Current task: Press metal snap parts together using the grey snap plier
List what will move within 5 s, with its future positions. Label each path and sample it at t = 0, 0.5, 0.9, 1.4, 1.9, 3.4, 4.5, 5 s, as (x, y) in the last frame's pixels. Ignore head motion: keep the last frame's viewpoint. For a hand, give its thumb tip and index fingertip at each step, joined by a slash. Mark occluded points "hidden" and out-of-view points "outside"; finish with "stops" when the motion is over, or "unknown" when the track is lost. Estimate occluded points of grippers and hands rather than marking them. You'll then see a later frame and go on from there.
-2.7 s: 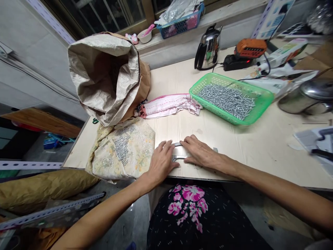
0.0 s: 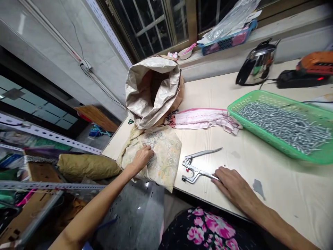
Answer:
grey metal snap plier: (197, 169) (197, 169) (197, 168) (198, 169) (198, 170) (199, 173) (212, 171) (195, 162)
small silver snap pin: hidden hidden (187, 172) (187, 174) (186, 177) (186, 180) hidden hidden
left hand: (151, 154)/(153, 157) (154, 153)/(154, 155) (186, 171)/(187, 173) (186, 172)/(185, 175) (189, 177)/(183, 181) (187, 178)/(184, 181) (216, 175)/(212, 172) (223, 192)/(222, 184)
right hand: (215, 178)/(216, 182) (215, 177)/(216, 181) (218, 177)/(218, 183) (218, 176)/(219, 183) (211, 182)/(211, 157) (216, 182)/(209, 162) (214, 171)/(218, 173) (221, 154)/(223, 156)

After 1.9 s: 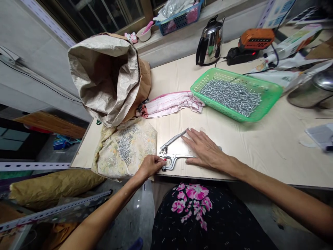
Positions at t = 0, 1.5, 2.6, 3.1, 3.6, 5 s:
grey metal snap plier: (173, 153) (174, 156) (185, 150) (170, 147) (171, 149) (176, 144)
left hand: (166, 162)/(163, 167) (165, 164)/(163, 167) (188, 153)/(185, 151) (195, 165)/(194, 159) (163, 152)/(160, 154) (128, 148)/(128, 150)
right hand: (185, 160)/(183, 138) (189, 159)/(181, 143) (186, 150)/(190, 151) (191, 133)/(192, 135) (182, 156)/(185, 156) (189, 146)/(193, 148)

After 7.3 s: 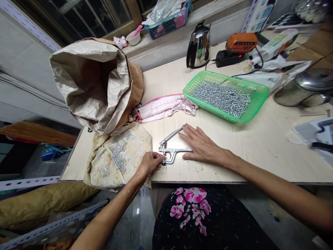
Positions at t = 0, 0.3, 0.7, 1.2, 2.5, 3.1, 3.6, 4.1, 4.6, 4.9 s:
grey metal snap plier: (173, 148) (172, 148) (174, 147) (183, 145) (172, 150) stops
small silver snap pin: hidden hidden hidden hidden hidden hidden hidden hidden (152, 152) (159, 157)
left hand: (166, 157)/(163, 162) (166, 156)/(163, 161) (176, 156)/(172, 145) (185, 150)/(183, 145) (163, 155)/(160, 158) (166, 116)/(163, 110) (118, 150)/(121, 152) (121, 152)/(123, 154) (150, 154)/(152, 153) (158, 158)/(159, 158)
right hand: (184, 157)/(180, 136) (185, 153)/(178, 133) (184, 151)/(183, 142) (188, 147)/(187, 145) (184, 155)/(185, 154) (183, 153)/(185, 153) (184, 154)/(187, 157) (184, 154)/(187, 155) (183, 152)/(185, 154) (186, 150)/(187, 157)

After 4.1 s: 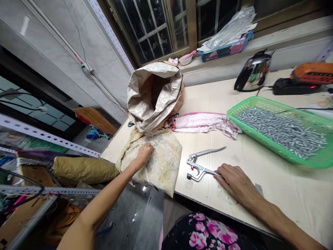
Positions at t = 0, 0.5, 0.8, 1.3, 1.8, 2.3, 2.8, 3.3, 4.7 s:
grey metal snap plier: (201, 167) (201, 165) (203, 166) (204, 166) (202, 168) (202, 168) (211, 169) (217, 169) (204, 168)
small silver snap pin: hidden (182, 160) (188, 167) (192, 170) (191, 173) (191, 174) hidden hidden hidden
left hand: (151, 150)/(152, 152) (180, 161)/(181, 161) (188, 168)/(187, 168) (194, 171)/(189, 173) (195, 173)/(190, 175) (196, 174)/(189, 176) (209, 178)/(212, 164) (220, 176)/(215, 169) (187, 170)/(185, 171)
right hand: (216, 174)/(219, 177) (216, 172)/(218, 175) (221, 171)/(221, 178) (222, 172)/(221, 178) (217, 175)/(217, 175) (216, 177)/(213, 155) (218, 177)/(216, 165) (223, 175)/(222, 171) (215, 179)/(216, 179)

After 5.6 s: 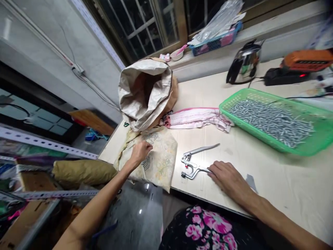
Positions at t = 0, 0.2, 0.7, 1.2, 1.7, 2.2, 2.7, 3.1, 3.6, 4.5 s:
grey metal snap plier: (195, 165) (195, 165) (195, 164) (196, 165) (197, 164) (197, 164) (197, 164) (209, 162) (210, 160) (197, 164)
small silver snap pin: hidden hidden (158, 149) (185, 170) (187, 170) (186, 170) hidden hidden hidden hidden
left hand: (150, 147)/(152, 149) (149, 149)/(150, 151) (158, 150)/(159, 151) (186, 169)/(184, 171) (189, 171)/(185, 173) (188, 171)/(185, 173) (191, 168)/(189, 165) (208, 169)/(211, 158) (209, 165)/(207, 158) (186, 168)/(182, 171)
right hand: (211, 171)/(211, 174) (210, 172)/(211, 174) (211, 171)/(212, 175) (214, 170)/(212, 175) (212, 169)/(214, 174) (211, 174)/(207, 147) (211, 172)/(210, 154) (214, 171)/(213, 160) (215, 164)/(214, 159) (209, 173)/(211, 173)

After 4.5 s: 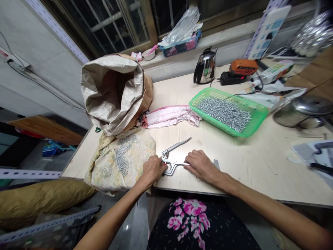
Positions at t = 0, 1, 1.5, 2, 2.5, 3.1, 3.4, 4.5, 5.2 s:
left hand: (164, 166)/(161, 170) (132, 139)/(133, 140) (135, 138)/(136, 140) (163, 168)/(164, 170) (163, 168)/(163, 172) (164, 169)/(164, 174) (164, 170)/(163, 175) (165, 171)/(163, 175) (179, 165)/(177, 151)
right hand: (184, 166)/(186, 166) (184, 165)/(187, 168) (184, 164)/(186, 167) (186, 163)/(188, 167) (185, 162)/(189, 167) (184, 170)/(183, 157) (187, 172)/(180, 144) (186, 168)/(177, 142) (187, 165)/(181, 149)

